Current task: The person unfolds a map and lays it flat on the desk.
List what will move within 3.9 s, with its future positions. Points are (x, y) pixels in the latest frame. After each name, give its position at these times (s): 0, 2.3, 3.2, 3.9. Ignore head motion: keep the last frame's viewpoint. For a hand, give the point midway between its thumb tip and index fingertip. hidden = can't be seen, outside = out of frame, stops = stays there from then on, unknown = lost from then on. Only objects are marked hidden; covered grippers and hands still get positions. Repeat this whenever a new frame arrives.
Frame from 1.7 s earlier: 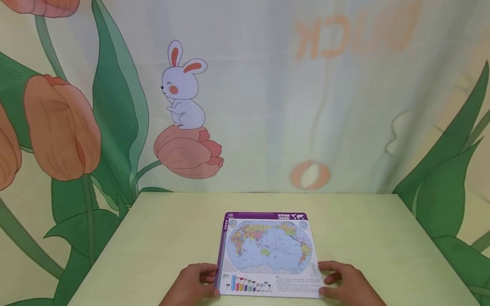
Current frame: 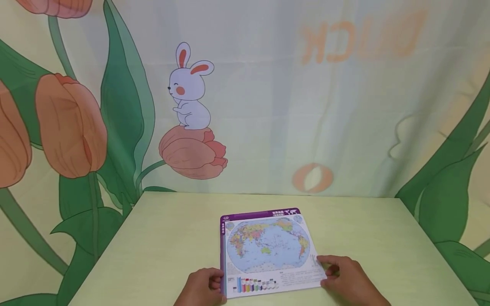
right hand: (312, 262) (309, 243) (283, 264) (256, 282)

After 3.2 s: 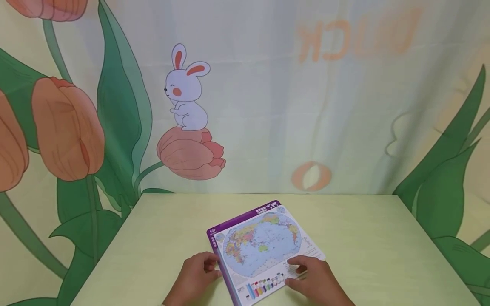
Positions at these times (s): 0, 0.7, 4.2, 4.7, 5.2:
left hand: (222, 256) (214, 234) (216, 242) (217, 246) (220, 255)
right hand: (282, 263) (255, 281) unknown

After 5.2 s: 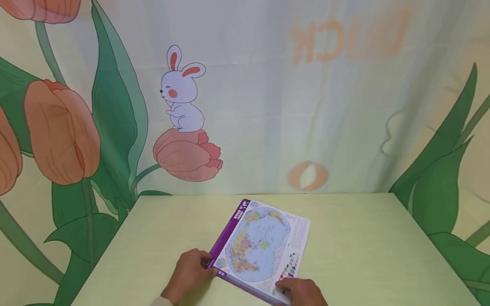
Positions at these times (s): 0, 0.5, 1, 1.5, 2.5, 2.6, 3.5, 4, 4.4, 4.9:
left hand: (219, 256) (222, 268) (226, 277) (224, 276) (223, 270) stops
right hand: (273, 284) (282, 279) (286, 273) (285, 273) (267, 272) (263, 272) (245, 273) (243, 273) (244, 276) (243, 277)

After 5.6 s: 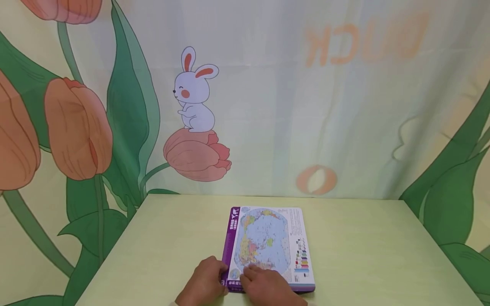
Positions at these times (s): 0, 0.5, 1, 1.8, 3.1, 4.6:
left hand: (231, 273) (230, 273) (230, 274) (231, 273) (231, 269) (205, 269)
right hand: (239, 283) (239, 279) (245, 260) (271, 259) (288, 251) (336, 239)

